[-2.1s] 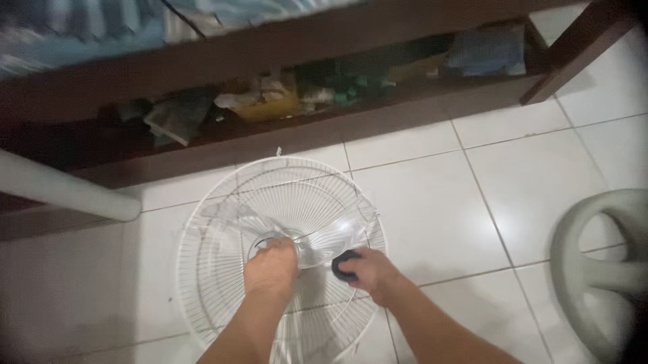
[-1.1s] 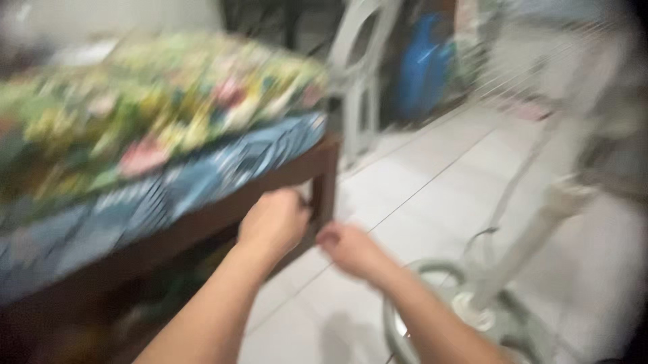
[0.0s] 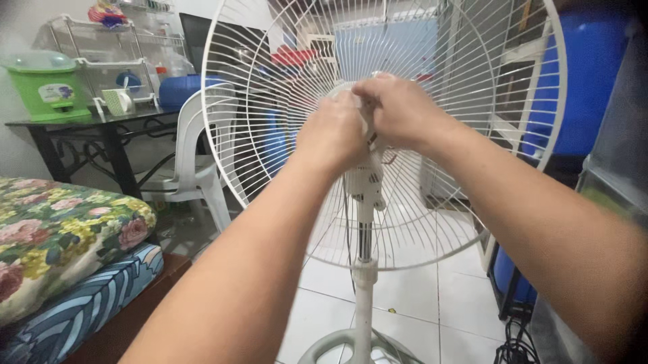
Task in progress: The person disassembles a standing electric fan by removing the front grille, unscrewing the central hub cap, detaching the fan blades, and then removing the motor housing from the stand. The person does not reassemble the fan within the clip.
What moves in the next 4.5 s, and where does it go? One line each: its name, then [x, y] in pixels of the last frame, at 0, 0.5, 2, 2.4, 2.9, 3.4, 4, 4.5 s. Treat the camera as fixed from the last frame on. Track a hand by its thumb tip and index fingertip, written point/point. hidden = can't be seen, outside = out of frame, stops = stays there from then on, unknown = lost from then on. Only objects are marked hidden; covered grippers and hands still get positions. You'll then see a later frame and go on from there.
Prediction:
white plastic lock nut: [356, 107] [349, 111] [360, 120] [370, 117] [383, 113] [395, 109] [372, 122] [366, 123]
left hand: [367, 136]/[346, 108] [350, 112]/[354, 119] [342, 100]/[357, 103] [367, 109]/[367, 87] [391, 107]/[379, 96] [384, 113]/[376, 96] [384, 101]/[366, 111] [363, 138]/[348, 108]
right hand: [367, 104]/[351, 85] [362, 135]/[345, 101] [356, 135]/[375, 107] [396, 98]/[389, 92] [407, 98]/[390, 80] [402, 96]/[392, 80] [402, 97]/[391, 85] [376, 147]/[362, 101]

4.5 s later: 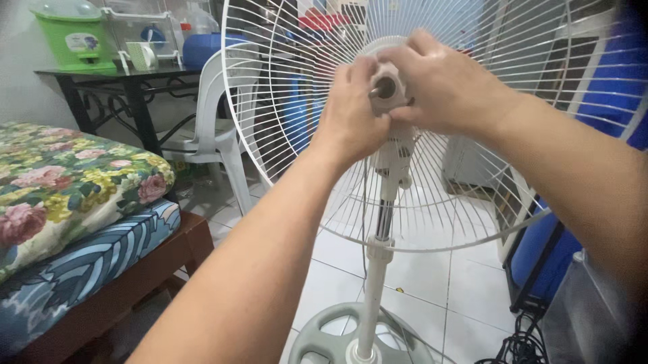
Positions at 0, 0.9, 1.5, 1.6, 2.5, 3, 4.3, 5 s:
left hand: [382, 105]/[369, 67] [392, 100]/[376, 44] [390, 92]/[382, 24] [384, 95]/[383, 51] [382, 103]/[380, 62] [391, 104]/[373, 76] [378, 107]/[356, 93] [367, 96]/[359, 87]
right hand: [396, 116]/[385, 60] [405, 74]/[374, 48] [400, 82]/[378, 43] [411, 84]/[393, 42] [384, 96]/[377, 60] [398, 84]/[383, 40] [385, 94]/[384, 56] [395, 91]/[386, 43]

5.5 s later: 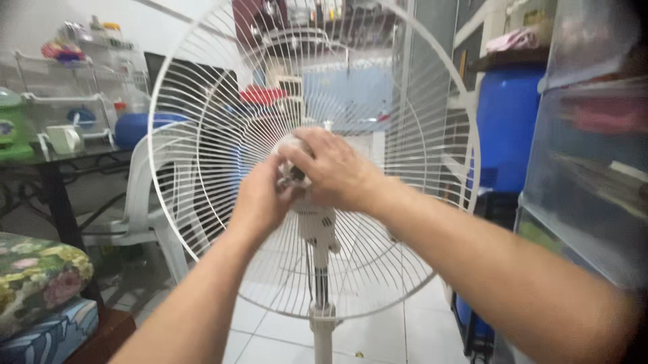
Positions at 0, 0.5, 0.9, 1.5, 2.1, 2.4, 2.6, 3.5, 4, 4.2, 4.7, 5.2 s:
white wire rear fan grille: [312, 157] [312, 157] [312, 157] [312, 157] [312, 157] [312, 157] [312, 157] [307, 152] [307, 156] [307, 154] [302, 159] [295, 158]
left hand: [299, 189]/[287, 157] [294, 186]/[272, 181] [301, 181]/[282, 168] [301, 192]/[288, 162] [267, 148]/[280, 170] [280, 145]/[285, 157] [282, 130]/[295, 152] [305, 153]/[284, 154] [307, 170]/[293, 176] [311, 173]/[293, 152] [300, 155]/[285, 167] [299, 164]/[284, 170]
right hand: [306, 185]/[286, 148] [301, 184]/[284, 145] [298, 184]/[266, 159] [287, 201]/[275, 151] [296, 194]/[277, 147] [294, 193]/[281, 154] [300, 176]/[293, 150] [346, 21]/[344, 26] [344, 25]/[339, 15] [344, 28]/[342, 20] [340, 30]/[341, 23] [365, 41]/[361, 27]

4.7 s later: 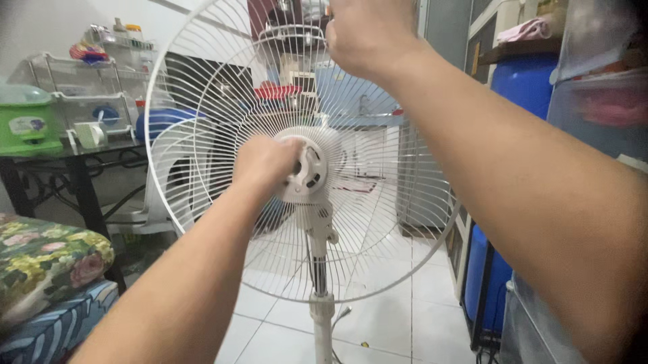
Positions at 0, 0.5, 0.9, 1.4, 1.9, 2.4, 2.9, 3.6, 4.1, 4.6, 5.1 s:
white wire rear fan grille: [304, 152] [297, 150] [299, 156] [305, 152] [300, 156] [302, 160] [304, 161] [293, 168] [211, 251] outside outside
white plastic lock nut: [303, 165] [293, 162] [295, 161] [294, 158] [292, 165] [286, 170] [278, 167] [251, 176] [115, 292] outside outside
left hand: [304, 148]/[291, 158] [304, 156]/[291, 162] [304, 165]/[279, 145] [300, 157]/[283, 156] [300, 167]/[280, 158] [277, 154]/[274, 174] [297, 176]/[273, 165] [272, 184]/[282, 161] [175, 268]/[189, 259] outside outside
right hand: [341, 24]/[343, 16] [367, 33]/[363, 19] [363, 22]/[364, 28] [355, 17]/[355, 21] [353, 14]/[350, 18] [353, 13]/[354, 20] [341, 10]/[344, 16] outside/[321, 3] [186, 60]/[201, 74] outside outside

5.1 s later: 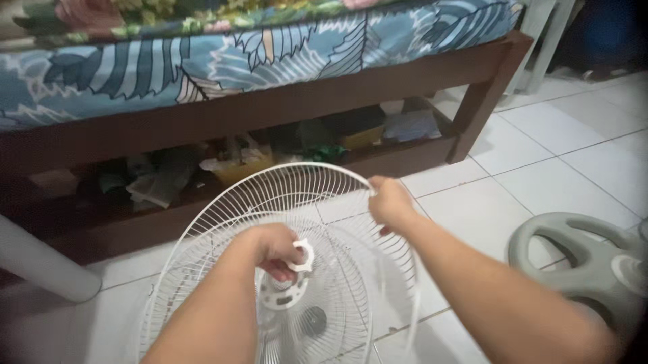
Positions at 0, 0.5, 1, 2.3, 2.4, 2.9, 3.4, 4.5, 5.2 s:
white wire rear fan grille: [289, 278] [285, 299] [265, 260] [265, 260] [265, 260] [265, 260] [265, 260] hidden hidden
white plastic lock nut: [301, 256] [307, 268] [286, 232] hidden hidden hidden hidden hidden hidden
left hand: [301, 259]/[304, 259] [304, 268]/[305, 273] [351, 181]/[351, 180] unknown
right hand: [374, 199]/[366, 181] [367, 231]/[363, 214] [395, 188]/[390, 169] unknown

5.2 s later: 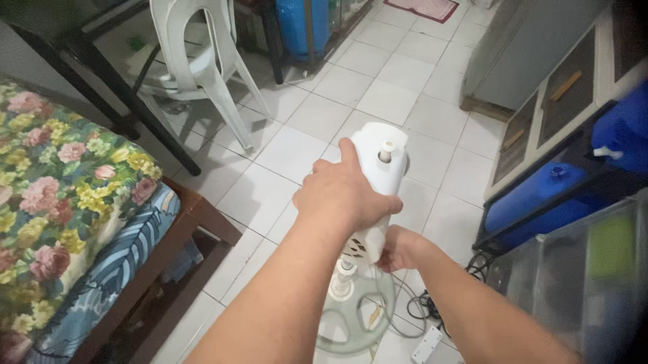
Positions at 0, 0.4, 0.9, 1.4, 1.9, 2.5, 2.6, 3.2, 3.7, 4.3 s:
white fan motor housing on stand: [377, 180] [377, 179] [376, 180] [371, 183] [372, 186] [370, 187] [370, 186] [372, 186] [372, 185] [373, 193]
left hand: [396, 214]/[338, 141] [395, 214]/[341, 141] [394, 214]/[340, 141] [390, 217]/[336, 143] [392, 221]/[336, 145] [390, 223]/[334, 147] [390, 222]/[332, 146] [393, 223]/[333, 148] [398, 227]/[338, 149] [389, 235]/[341, 142]
right hand: [365, 236]/[364, 248] [364, 247]/[357, 246] [360, 244]/[364, 252] [365, 243]/[363, 252] [367, 239]/[356, 241] [360, 242]/[357, 252] [365, 237]/[356, 242] [359, 232]/[346, 235] [365, 250]/[362, 258] [389, 200]/[373, 203]

